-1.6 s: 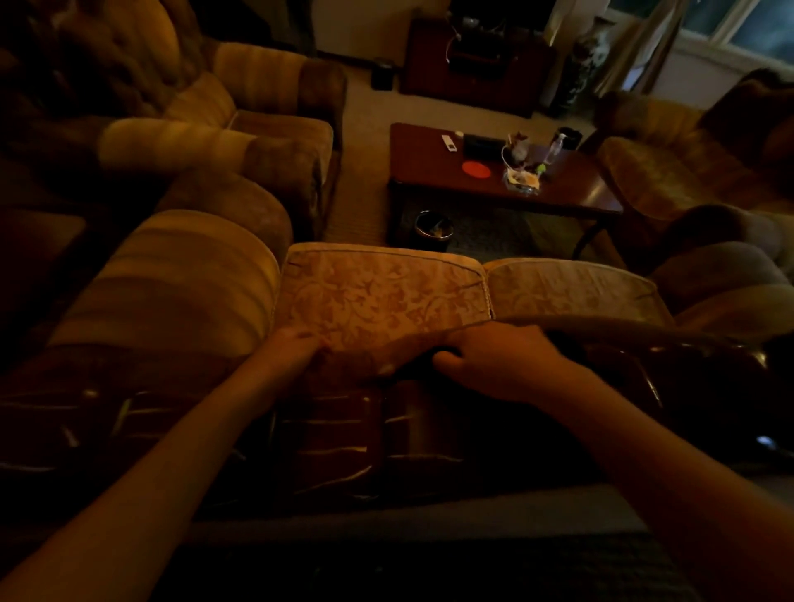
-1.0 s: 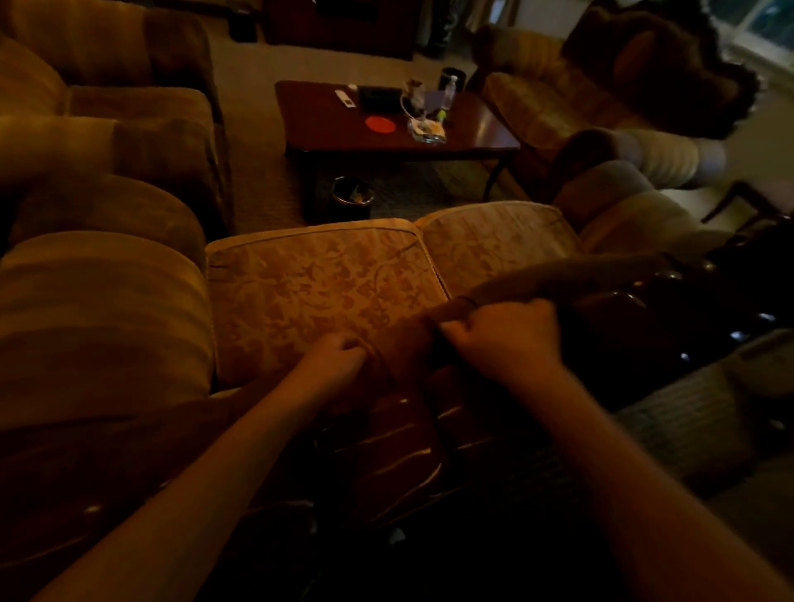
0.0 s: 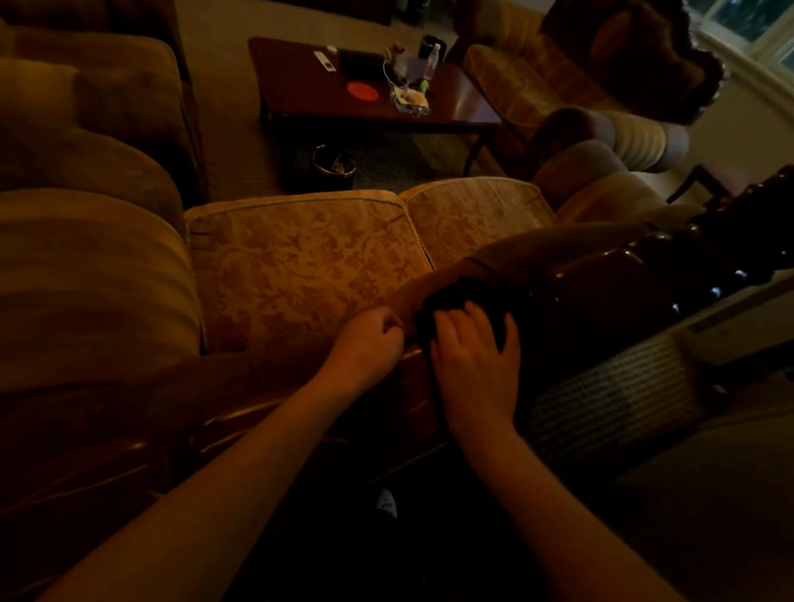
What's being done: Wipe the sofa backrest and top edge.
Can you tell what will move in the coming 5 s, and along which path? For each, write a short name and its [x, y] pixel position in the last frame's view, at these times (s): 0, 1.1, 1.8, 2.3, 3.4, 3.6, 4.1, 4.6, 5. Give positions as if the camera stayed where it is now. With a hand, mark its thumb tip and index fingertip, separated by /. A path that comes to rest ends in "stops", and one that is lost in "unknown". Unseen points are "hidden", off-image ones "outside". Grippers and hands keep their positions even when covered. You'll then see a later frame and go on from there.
black cleaning cloth: [478, 308] [497, 299] [592, 316] [603, 328] [557, 351] [524, 335] [399, 344] [392, 336] [385, 338]
left hand: [395, 323]/[405, 326] [376, 321]/[363, 299] [408, 324]/[404, 341] [400, 325]/[394, 343] [401, 322]/[396, 346] [387, 320]/[405, 335] [280, 354]/[292, 345] [265, 349]/[285, 344] [268, 344]/[284, 339]
right hand: [444, 339]/[448, 327] [497, 263]/[502, 272] [621, 348]/[641, 339] [652, 334]/[673, 321] [511, 367]/[558, 362] [510, 363]/[537, 333] [376, 318]/[395, 334] [397, 305]/[413, 305] [399, 308]/[419, 315]

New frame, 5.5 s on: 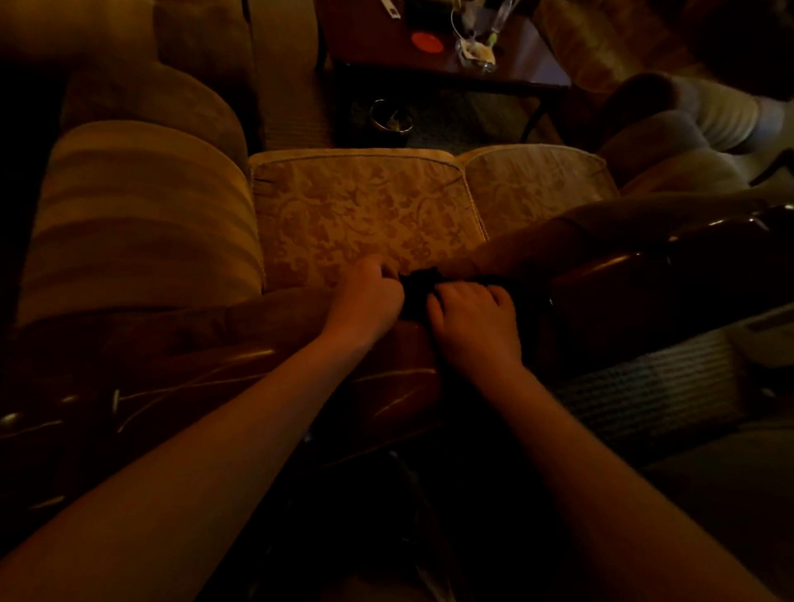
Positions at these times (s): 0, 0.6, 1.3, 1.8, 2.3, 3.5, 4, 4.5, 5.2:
black cleaning cloth: [453, 292] [443, 290] [445, 295] [516, 339] [538, 363] [501, 401] [439, 386] [359, 304] [329, 307]
left hand: [387, 284]/[399, 280] [386, 289]/[397, 287] [419, 293]/[416, 303] [462, 317]/[458, 307] [467, 320]/[460, 318] [463, 311]/[458, 310] [407, 274]/[425, 285] [312, 294]/[312, 292] [296, 288]/[296, 278]
right hand: [429, 299]/[431, 304] [430, 314]/[434, 318] [439, 325]/[434, 314] [510, 372]/[533, 353] [502, 378]/[531, 385] [489, 383]/[483, 383] [392, 379]/[411, 364] [340, 299]/[342, 341] [333, 291]/[329, 319]

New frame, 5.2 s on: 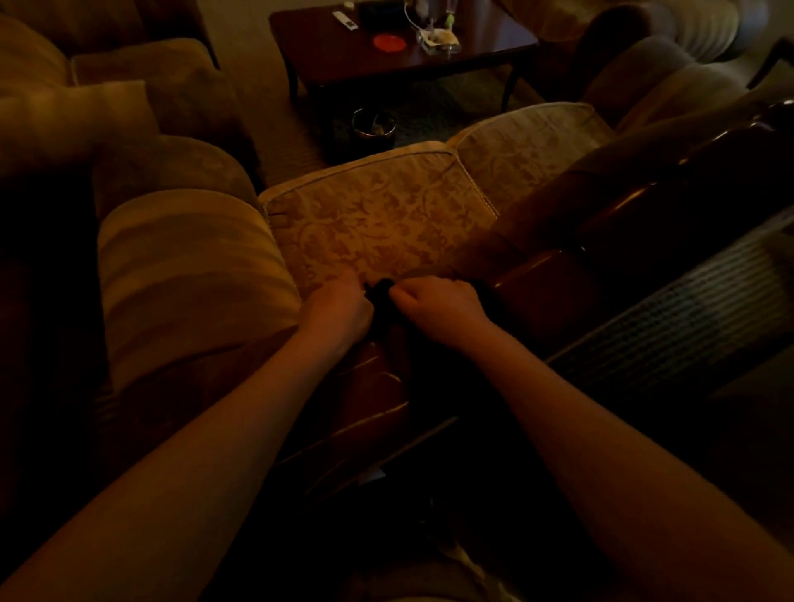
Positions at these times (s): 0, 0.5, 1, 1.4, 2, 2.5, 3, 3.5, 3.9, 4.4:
black cleaning cloth: [391, 302] [406, 301] [407, 302] [397, 307] [404, 318] [502, 268] [429, 313] [511, 321] [519, 303] [507, 306]
left hand: [354, 294]/[350, 287] [359, 295]/[355, 287] [347, 299]/[356, 303] [353, 294]/[357, 296] [358, 295]/[358, 304] [352, 292]/[355, 294] [373, 292]/[372, 295] [485, 310]/[485, 284] [470, 285]/[468, 282] [463, 276]/[464, 285]
right hand: [391, 287]/[393, 312] [427, 277]/[430, 280] [428, 272]/[435, 287] [425, 294]/[426, 288] [414, 307]/[422, 319] [529, 231]/[545, 257] [417, 355]/[420, 324] [480, 385]/[487, 350] [553, 329]/[536, 313] [518, 330]/[502, 316]

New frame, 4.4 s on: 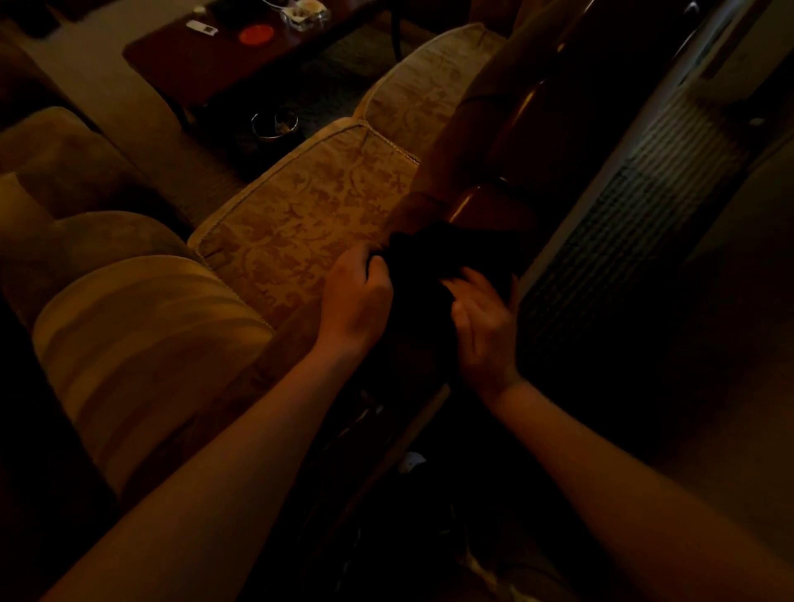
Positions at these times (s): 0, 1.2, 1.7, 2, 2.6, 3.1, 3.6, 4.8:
black cleaning cloth: [440, 267] [484, 214] [579, 25] outside [572, 3] [408, 235] [368, 273] outside
left hand: [383, 255]/[392, 262] [533, 256]/[442, 205] [631, 18]/[586, 29] outside [585, 53]/[586, 50] [426, 272]/[431, 267] [341, 257]/[353, 254] [508, 29]/[511, 34]
right hand: [458, 286]/[443, 277] [561, 58]/[546, 77] outside outside outside/[598, 14] [429, 239]/[423, 209] [340, 283]/[369, 277] outside

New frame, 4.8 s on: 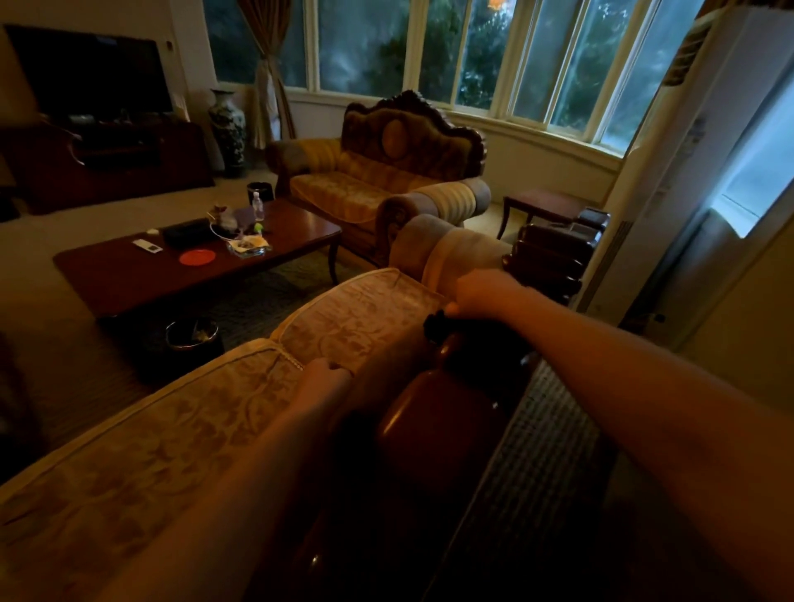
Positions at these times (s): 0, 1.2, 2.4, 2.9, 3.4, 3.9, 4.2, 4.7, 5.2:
black cleaning cloth: [465, 335] [500, 322] [215, 592] outside outside outside outside outside outside
left hand: [348, 377]/[355, 375] [493, 326]/[484, 289] [190, 487]/[211, 494] outside outside outside outside outside outside
right hand: [445, 311]/[463, 310] [516, 331]/[523, 313] [203, 550]/[226, 526] outside outside outside outside outside outside

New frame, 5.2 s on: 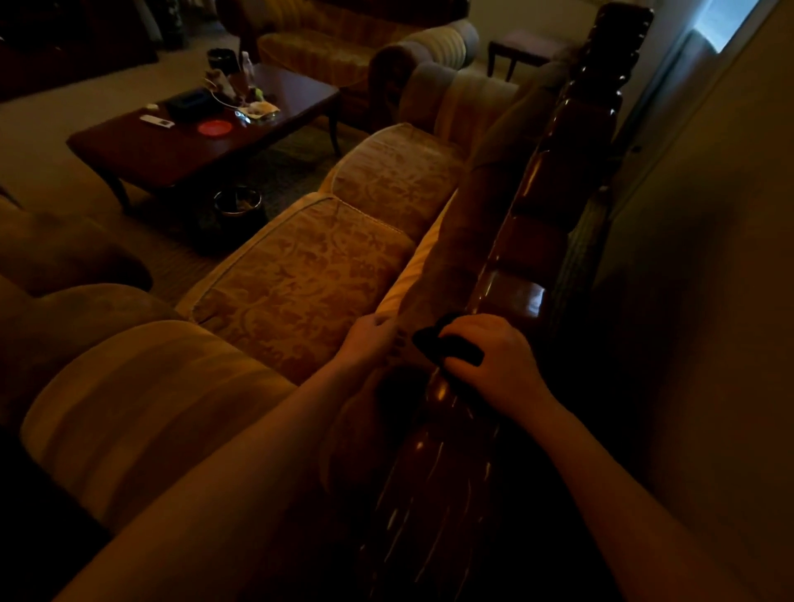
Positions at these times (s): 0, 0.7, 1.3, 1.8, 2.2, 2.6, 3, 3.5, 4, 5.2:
black cleaning cloth: [449, 348] [486, 366] [468, 362] [502, 376] [549, 361] [498, 352] [518, 424] [522, 384] [540, 404] [415, 388]
left hand: [400, 323]/[410, 333] [407, 360]/[422, 362] [438, 316]/[443, 324] [470, 312]/[479, 310] [471, 336]/[485, 327] [474, 336]/[481, 321] [475, 334]/[482, 323] [494, 324]/[490, 311] [492, 322]/[488, 313] [423, 330]/[430, 332]
right hand: [439, 352]/[437, 331] [478, 361]/[506, 342] [459, 365]/[480, 338] [506, 360]/[539, 347] [541, 346]/[561, 350] [492, 344]/[524, 328] [544, 373]/[548, 390] [547, 341]/[560, 350] [518, 402]/[545, 404] [387, 416]/[397, 391]

